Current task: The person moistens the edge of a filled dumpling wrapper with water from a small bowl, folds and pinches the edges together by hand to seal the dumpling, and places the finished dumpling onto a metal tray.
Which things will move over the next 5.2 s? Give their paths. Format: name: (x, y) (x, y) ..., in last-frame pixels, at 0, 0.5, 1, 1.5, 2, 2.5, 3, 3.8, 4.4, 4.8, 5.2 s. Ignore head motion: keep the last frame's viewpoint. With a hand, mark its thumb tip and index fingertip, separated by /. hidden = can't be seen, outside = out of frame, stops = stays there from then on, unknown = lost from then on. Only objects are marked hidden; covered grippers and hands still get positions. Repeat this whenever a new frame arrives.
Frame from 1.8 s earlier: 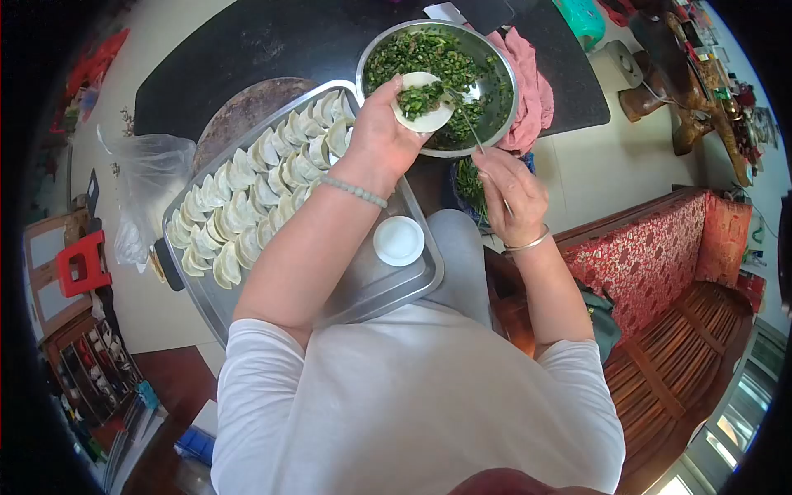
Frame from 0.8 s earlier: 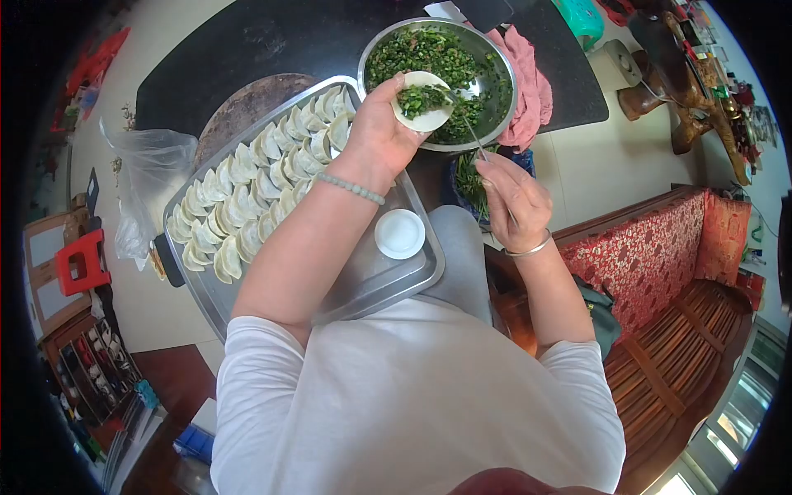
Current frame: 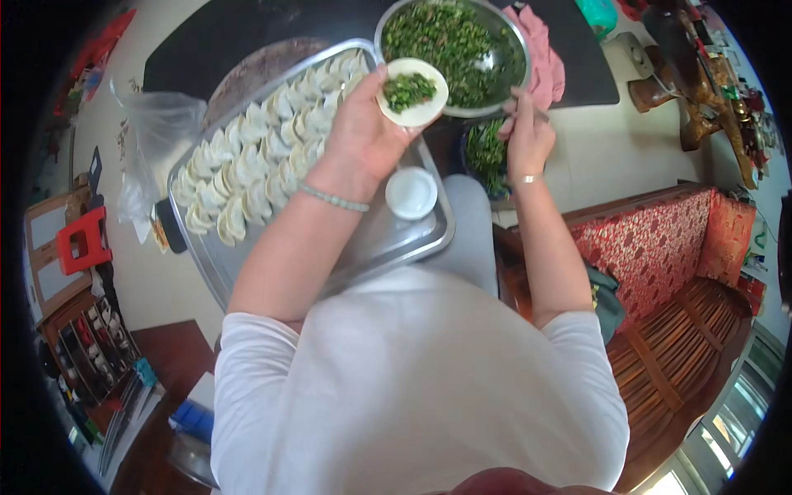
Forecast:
filled dumpling wrapper: (411, 92) (353, 190) (346, 253) (331, 276) (334, 245) (349, 246) (343, 249) (343, 236) (351, 228) stops
left hand: (381, 68)/(409, 67) (322, 169)/(348, 160) (301, 228)/(337, 221) (281, 252)/(330, 245) (288, 234)/(324, 216) (306, 225)/(343, 215) (304, 229)/(339, 218) (302, 226)/(332, 206) (312, 217)/(343, 198) (311, 216)/(341, 196) (313, 218)/(348, 201)
right hand: (526, 96)/(509, 97) (444, 197)/(443, 180) (402, 225)/(398, 200) (342, 295)/(321, 260) (394, 308)/(375, 267) (413, 220)/(412, 195) (383, 271)/(361, 236) (414, 225)/(416, 200) (392, 270)/(378, 237) (371, 295)/(359, 268) (369, 311)/(358, 279)

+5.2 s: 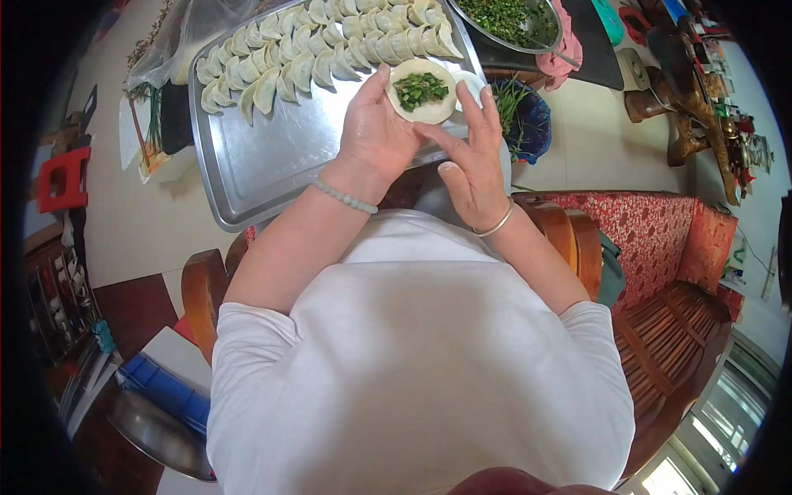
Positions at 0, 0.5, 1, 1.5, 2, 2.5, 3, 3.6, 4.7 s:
filled dumpling wrapper: (421, 92) (413, 91) (417, 95) (409, 93) (401, 90) (402, 88) (404, 89) (407, 93) (407, 99)
left hand: (383, 69)/(421, 65) (371, 68)/(416, 65) (362, 71)/(419, 66) (359, 74)/(420, 68) (350, 67)/(407, 61) (339, 66)/(402, 54) (343, 65)/(405, 58) (344, 68)/(406, 62) (350, 68)/(413, 66)
right hand: (432, 162)/(424, 128) (474, 123)/(472, 101) (469, 118)/(457, 89) (383, 132)/(393, 95) (388, 158)/(388, 115) (463, 112)/(468, 95) (465, 124)/(458, 99) (439, 158)/(438, 125) (413, 170)/(409, 130)

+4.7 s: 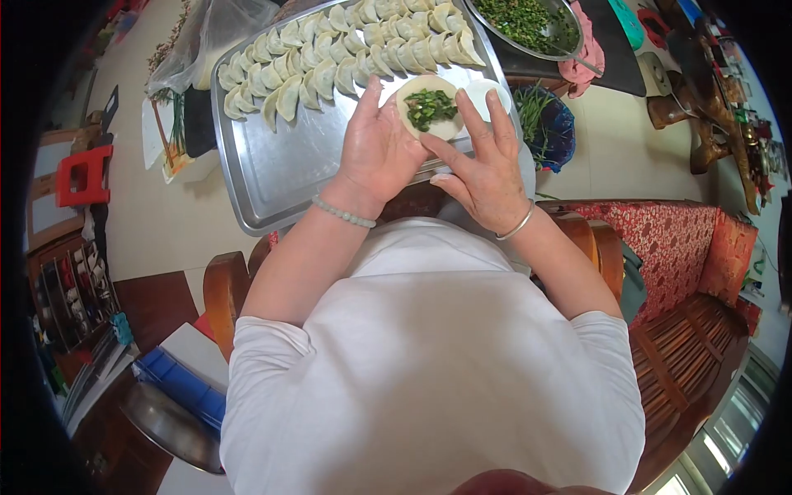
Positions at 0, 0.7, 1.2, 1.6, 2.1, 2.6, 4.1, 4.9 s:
filled dumpling wrapper: (429, 109) (448, 140) (460, 161) (470, 157) (472, 159) (472, 166) (472, 163) (481, 159)
left hand: (371, 78)/(434, 75) (411, 97)/(455, 111) (460, 135)/(476, 141) (479, 144)/(480, 139) (485, 148)/(475, 136) (486, 145)/(479, 136) (479, 143)/(480, 138) (486, 141)/(485, 139)
right hand: (436, 181)/(431, 140) (469, 163)/(491, 104) (475, 172)/(495, 116) (494, 174)/(514, 119) (499, 168)/(521, 124) (499, 167)/(518, 124) (497, 169)/(513, 129) (503, 167)/(523, 130)

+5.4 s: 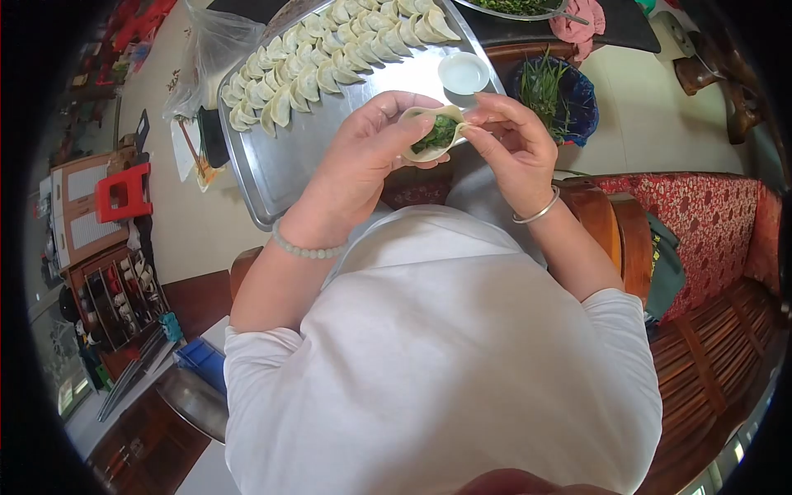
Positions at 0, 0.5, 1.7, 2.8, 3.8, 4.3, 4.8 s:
filled dumpling wrapper: (433, 132) (436, 136) (440, 128) (460, 114) (439, 121) (441, 142) (435, 145)
left hand: (426, 112)/(441, 108) (440, 122)/(436, 118) (434, 115)/(444, 104) (348, 96)/(378, 107) (457, 141)/(462, 107) (465, 167)/(465, 129) (463, 165)/(459, 135)
right hand: (467, 135)/(475, 98) (462, 141)/(468, 106) (472, 134)/(482, 106) (499, 124)/(528, 89) (478, 132)/(478, 103) (461, 155)/(450, 127) (464, 157)/(446, 139)

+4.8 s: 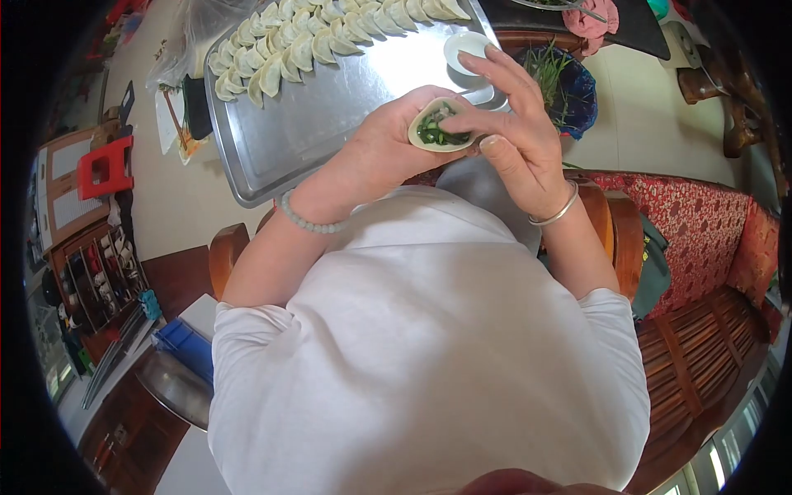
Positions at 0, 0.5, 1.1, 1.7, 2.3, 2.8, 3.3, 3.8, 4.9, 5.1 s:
filled dumpling wrapper: (441, 125) (438, 126) (442, 124) (441, 121) (438, 119) (434, 112) (437, 102) (438, 105) (439, 115) (440, 117)
left hand: (470, 149)/(467, 117) (463, 156)/(467, 121) (466, 143)/(465, 115) (458, 148)/(466, 113) (461, 144)/(464, 109) (457, 132)/(459, 101) (448, 116)/(447, 84) (460, 120)/(456, 90) (440, 128)/(453, 96) (439, 134)/(456, 100)
right hand: (474, 140)/(455, 120) (470, 149)/(451, 136) (460, 143)/(446, 113) (459, 156)/(443, 128) (452, 146)/(438, 121) (468, 139)/(449, 113) (448, 139)/(438, 109) (486, 114)/(483, 90) (484, 138)/(487, 114) (469, 154)/(473, 127)

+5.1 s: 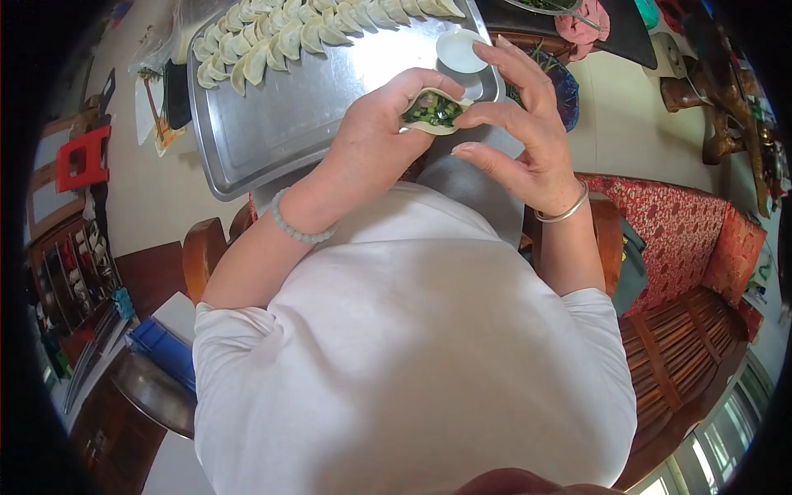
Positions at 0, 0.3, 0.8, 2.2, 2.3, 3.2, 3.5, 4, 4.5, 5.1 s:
filled dumpling wrapper: (433, 111) (435, 117) (447, 111) (453, 122) (451, 122) (453, 114) (453, 112) (450, 110) (454, 110) (444, 116)
left hand: (431, 128)/(451, 95) (446, 138)/(457, 105) (462, 136)/(468, 95) (448, 114)/(453, 107) (448, 117)/(453, 111) (433, 101)/(450, 92) (440, 111)/(453, 86) (438, 103)/(446, 90) (423, 85)/(463, 93) (423, 89)/(460, 91)
right hand: (463, 150)/(469, 123) (463, 141)/(465, 125) (477, 128)/(483, 95) (468, 127)/(480, 85) (470, 126)/(482, 83) (467, 123)/(480, 72) (472, 124)/(487, 80) (468, 120)/(481, 88) (480, 115)/(497, 77) (459, 145)/(470, 117)

